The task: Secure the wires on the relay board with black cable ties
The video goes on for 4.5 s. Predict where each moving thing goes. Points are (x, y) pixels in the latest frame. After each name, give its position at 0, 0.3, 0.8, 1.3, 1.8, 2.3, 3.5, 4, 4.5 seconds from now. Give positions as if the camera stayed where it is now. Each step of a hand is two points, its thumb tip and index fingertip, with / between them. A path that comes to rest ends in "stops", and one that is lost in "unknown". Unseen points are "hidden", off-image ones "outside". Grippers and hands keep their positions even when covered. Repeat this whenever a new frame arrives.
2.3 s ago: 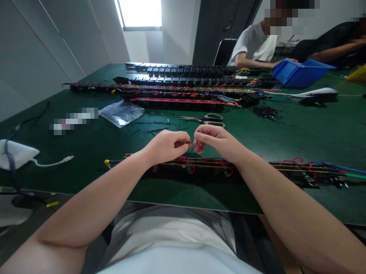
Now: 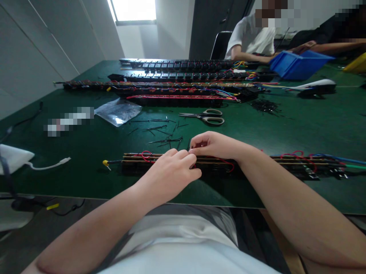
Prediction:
left hand: (190, 172)/(191, 175) (191, 172)/(192, 174) (191, 167)/(194, 171) (189, 169)/(193, 172) (189, 169)/(193, 173) (191, 160)/(192, 162) (189, 156)/(190, 160) stops

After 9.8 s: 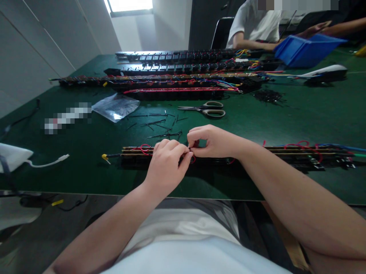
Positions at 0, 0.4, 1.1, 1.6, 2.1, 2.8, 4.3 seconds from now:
left hand: (188, 151)/(188, 156) (189, 152)/(187, 157) (189, 152)/(188, 157) (188, 150)/(188, 155) (183, 150)/(186, 151) (182, 150)/(185, 149) (188, 142)/(185, 141)
right hand: (185, 153)/(191, 150) (185, 153)/(190, 150) (186, 154)/(190, 152) (187, 160)/(190, 153) (186, 157)/(190, 151) (188, 161)/(189, 151) (196, 157)/(191, 156)

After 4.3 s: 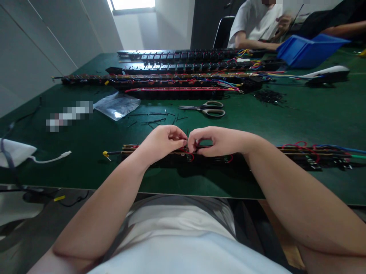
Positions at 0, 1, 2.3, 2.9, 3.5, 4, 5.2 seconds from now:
black cable tie: (186, 145) (182, 139) (189, 134) (191, 137) (191, 137) (188, 132) (189, 131)
left hand: (188, 140)/(185, 140) (186, 134)/(181, 136) (183, 131)/(186, 134) (186, 138)/(193, 140) (188, 147)/(189, 149) (188, 150)/(186, 145) (184, 148)/(188, 146)
right hand: (194, 155)/(190, 155) (190, 153)/(186, 149) (189, 147)/(193, 148) (192, 140)/(197, 141) (191, 141)/(191, 139) (189, 139)/(187, 134) (189, 136)/(189, 132)

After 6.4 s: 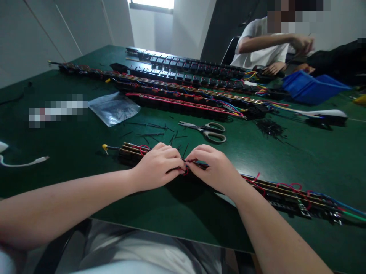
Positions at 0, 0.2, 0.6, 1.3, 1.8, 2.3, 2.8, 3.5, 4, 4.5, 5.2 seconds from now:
right hand: (184, 163)/(186, 161) (183, 166)/(187, 164) (182, 167)/(185, 163) (184, 167)/(188, 166) (184, 164)/(188, 166) (188, 161)/(191, 169) (190, 159)/(192, 165) (185, 162)/(188, 167) (184, 164)/(188, 168) (186, 162)/(189, 166) (197, 156)/(199, 162)

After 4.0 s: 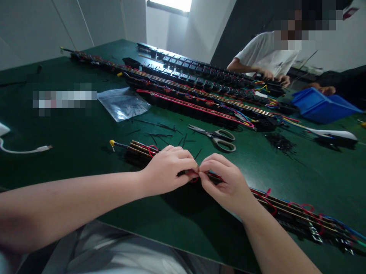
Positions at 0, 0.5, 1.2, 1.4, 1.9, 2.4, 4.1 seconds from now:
grey-handled scissors: (214, 138) (214, 138) (214, 138) (214, 138) (214, 138) (214, 138) (244, 224)
left hand: (194, 171)/(194, 174) (194, 171)/(193, 173) (195, 172)/(192, 173) (195, 170)/(191, 172) (196, 172)/(191, 172) (195, 173)/(192, 172) (191, 193)/(190, 190)
right hand: (196, 172)/(199, 176) (197, 170)/(200, 174) (211, 165)/(213, 172) (195, 174)/(199, 177) (197, 168)/(198, 177) (199, 170)/(202, 178) (226, 225)/(242, 235)

